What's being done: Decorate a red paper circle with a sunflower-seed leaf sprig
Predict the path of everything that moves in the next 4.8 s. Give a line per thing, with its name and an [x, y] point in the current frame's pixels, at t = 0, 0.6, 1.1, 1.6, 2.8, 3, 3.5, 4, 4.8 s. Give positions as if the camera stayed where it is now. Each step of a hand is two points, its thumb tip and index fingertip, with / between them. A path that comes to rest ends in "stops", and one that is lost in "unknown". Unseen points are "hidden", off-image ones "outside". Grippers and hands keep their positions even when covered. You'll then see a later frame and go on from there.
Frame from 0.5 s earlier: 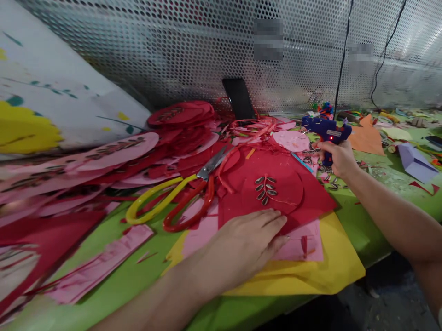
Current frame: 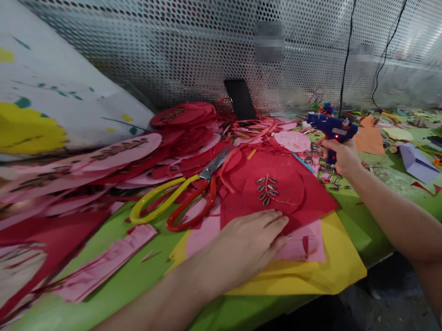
blue hot glue gun: [331, 128] [329, 130] [326, 134] [322, 137] [325, 132] [331, 127] [334, 127] [320, 137] [304, 169]
right hand: [319, 143]/[321, 145] [318, 145]/[318, 146] [318, 145]/[319, 146] [314, 148]/[321, 142] [316, 145]/[324, 135] [322, 139]/[329, 135] [320, 137]/[328, 133] [309, 147]/[316, 130] [306, 185]/[303, 177]

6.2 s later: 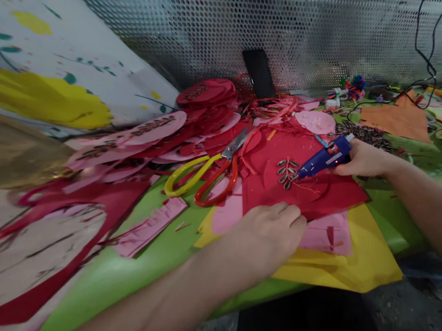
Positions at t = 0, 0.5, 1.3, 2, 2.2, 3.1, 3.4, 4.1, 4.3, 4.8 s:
striped sunflower seed: [306, 217] [301, 208] [291, 198] [295, 202] stops
left hand: [287, 231]/[293, 237] [277, 221]/[287, 226] [269, 217]/[278, 216] [273, 221]/[283, 217] stops
right hand: [331, 171]/[327, 165] [331, 169]/[327, 163] [338, 171]/[336, 168] unknown

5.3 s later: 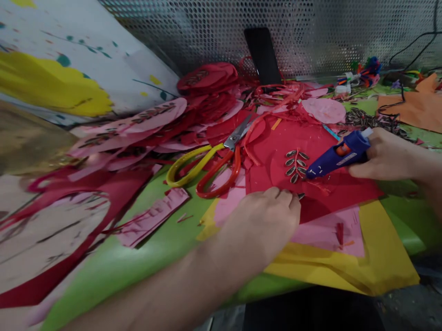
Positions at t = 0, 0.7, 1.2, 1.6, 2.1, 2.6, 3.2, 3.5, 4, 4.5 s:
blue hot glue gun: [340, 154] [341, 154] [351, 118] [340, 123] [342, 123] stops
striped sunflower seed: [301, 196] [301, 196] [301, 196] [302, 194] [301, 191] [301, 182] [307, 176] [308, 171] [297, 183] [297, 181]
left hand: [275, 217]/[289, 211] [276, 217]/[290, 210] [275, 211]/[288, 209] [276, 210]/[288, 206] [278, 204]/[288, 202] [290, 186]/[294, 195] [306, 182]/[307, 184] [304, 176]/[305, 173] [288, 194]/[289, 196] [288, 194]/[286, 202]
right hand: [350, 166]/[363, 162] [349, 167]/[358, 164] [348, 138]/[349, 134] [337, 138]/[343, 135] [339, 136]/[344, 107] [325, 162]/[317, 160] [314, 172]/[310, 176] [313, 170]/[311, 173] [320, 177]/[316, 181] [319, 179]/[318, 185]

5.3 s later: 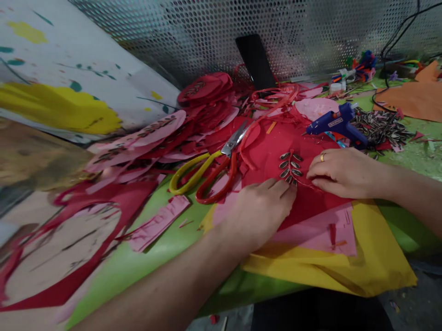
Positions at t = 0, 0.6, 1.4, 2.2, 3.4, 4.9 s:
left hand: [285, 195]/[289, 197] [289, 194]/[290, 199] [281, 193]/[291, 190] [283, 195]/[288, 195] [283, 198]/[288, 196] [265, 180]/[280, 176]
right hand: [315, 180]/[311, 185] [315, 181]/[310, 184] [318, 181]/[313, 186] [319, 182]/[315, 188] [319, 183]/[313, 187] [350, 124]/[331, 126]

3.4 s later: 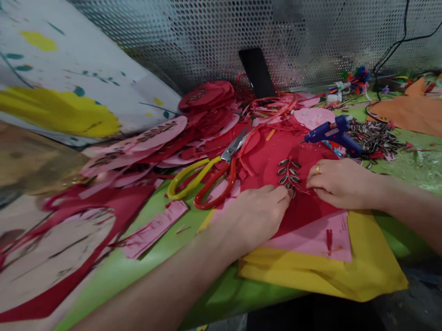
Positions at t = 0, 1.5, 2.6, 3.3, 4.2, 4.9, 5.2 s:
blue hot glue gun: [332, 131] [332, 131] [332, 131] [332, 131] [332, 131] [331, 129] [357, 106]
striped sunflower seed: hidden hidden hidden [371, 102] [303, 194] hidden hidden
left hand: [281, 205]/[285, 203] [264, 187]/[279, 183] [261, 190]/[272, 188] [263, 182]/[274, 174] [295, 199]/[295, 207] [300, 233]/[306, 233] [300, 233]/[305, 230]
right hand: [316, 190]/[311, 194] [345, 136]/[328, 137] [361, 129]/[356, 126] [375, 101]/[374, 98] [330, 152]/[332, 158] [331, 142]/[335, 137] [345, 127]/[346, 127]

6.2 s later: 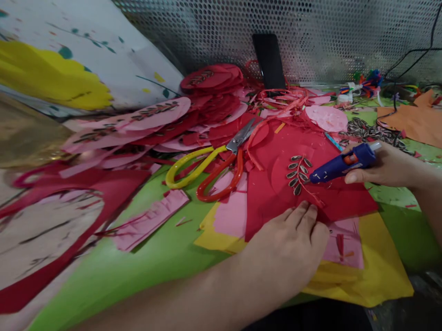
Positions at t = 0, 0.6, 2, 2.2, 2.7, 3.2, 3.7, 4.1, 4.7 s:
blue hot glue gun: [345, 163] [349, 163] [345, 165] [349, 164] [348, 164] [351, 164] [346, 166] [352, 164] [357, 159]
right hand: [342, 183]/[350, 177] [344, 181]/[350, 177] [339, 187]/[341, 178] [343, 185]/[349, 179] [342, 186]/[346, 177] [346, 183]/[352, 174] [340, 188]/[343, 179] [345, 183]/[351, 176] [353, 175]/[352, 163]

